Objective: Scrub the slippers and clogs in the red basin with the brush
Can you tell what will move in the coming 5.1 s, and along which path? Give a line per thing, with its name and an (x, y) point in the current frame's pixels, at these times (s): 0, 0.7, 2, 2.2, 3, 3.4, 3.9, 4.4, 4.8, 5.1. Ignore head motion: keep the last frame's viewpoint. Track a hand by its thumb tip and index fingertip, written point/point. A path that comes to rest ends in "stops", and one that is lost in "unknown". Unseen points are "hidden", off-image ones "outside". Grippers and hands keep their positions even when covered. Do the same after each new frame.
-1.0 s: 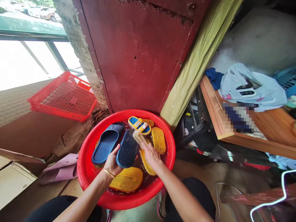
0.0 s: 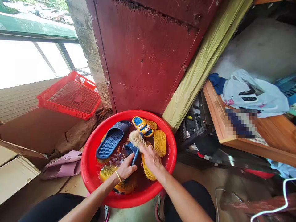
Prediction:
dark blue slipper: (133, 152) (139, 156) (127, 159) (126, 160) (124, 162) (122, 157) (121, 158) (121, 157) (125, 156) (125, 155)
scrub brush with blue handle: (140, 143) (155, 142) (147, 145) (141, 156) (139, 147) (147, 148) (148, 153) (138, 147) (133, 151) (136, 144)
left hand: (134, 167)/(139, 156) (137, 178)/(144, 162) (139, 161)/(139, 155) (133, 143)/(138, 147) (136, 144)/(142, 146) (139, 150)/(136, 149) (136, 149)/(134, 148) (137, 154)/(137, 149) (135, 161)/(136, 157) (136, 152)/(140, 147)
right hand: (148, 155)/(139, 146) (157, 152)/(152, 144) (152, 155)/(148, 146) (149, 170)/(141, 159) (147, 158)/(140, 149) (153, 156)/(147, 148) (153, 159)/(147, 156) (147, 157)/(142, 146) (138, 164)/(133, 153) (144, 154)/(138, 145)

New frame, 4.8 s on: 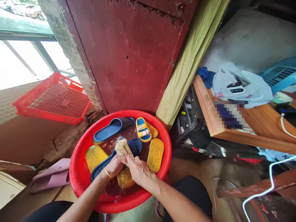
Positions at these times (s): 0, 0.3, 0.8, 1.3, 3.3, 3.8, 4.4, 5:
dark blue slipper: (117, 158) (117, 158) (112, 164) (113, 166) hidden (112, 156) (107, 153) (106, 154)
scrub brush with blue handle: (126, 152) (129, 145) (138, 148) (131, 148) (137, 143) (141, 142) (136, 143) (134, 142)
left hand: (128, 162)/(129, 158) (128, 153)/(133, 147) (125, 149)/(125, 149) (122, 146)/(131, 145) unknown
right hand: (132, 165)/(126, 155) (137, 155)/(131, 145) (142, 155)/(138, 146) (137, 161)/(130, 151) (140, 156)/(135, 147) (143, 152)/(140, 143) (142, 154)/(134, 146) (140, 154)/(135, 145)

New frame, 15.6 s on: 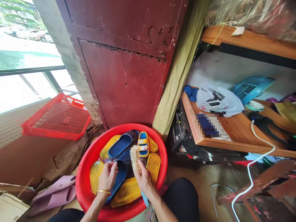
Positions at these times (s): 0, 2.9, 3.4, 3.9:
dark blue slipper: (115, 179) (113, 177) (113, 172) (112, 167)
scrub brush with blue handle: (137, 165) (138, 171) (141, 161) (135, 168)
left hand: (119, 163)/(117, 165) (136, 171)/(136, 167) unknown
right hand: (138, 171)/(138, 160) (142, 179)/(135, 175) (144, 168)/(139, 162) (139, 177)/(134, 168)

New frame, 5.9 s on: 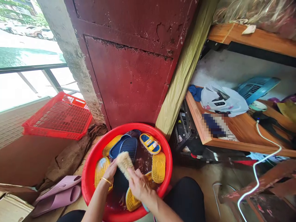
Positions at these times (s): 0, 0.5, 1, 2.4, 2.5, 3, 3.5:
dark blue slipper: (125, 163) (118, 162) (127, 174) (125, 173) (119, 175) (118, 176) (121, 171)
scrub brush with blue handle: (128, 168) (141, 165) (141, 170) (139, 162) (143, 158) (140, 160) (148, 184)
left hand: (120, 158)/(123, 158) (122, 160)/(120, 153) (132, 171)/(124, 160) (127, 162)/(122, 156) (132, 165)/(125, 154) stops
right hand: (133, 178)/(130, 167) (142, 165)/(140, 159) (144, 179)/(139, 171) (141, 173)/(136, 164) (144, 166)/(141, 158) (140, 169)/(137, 161) (150, 192)/(145, 189)

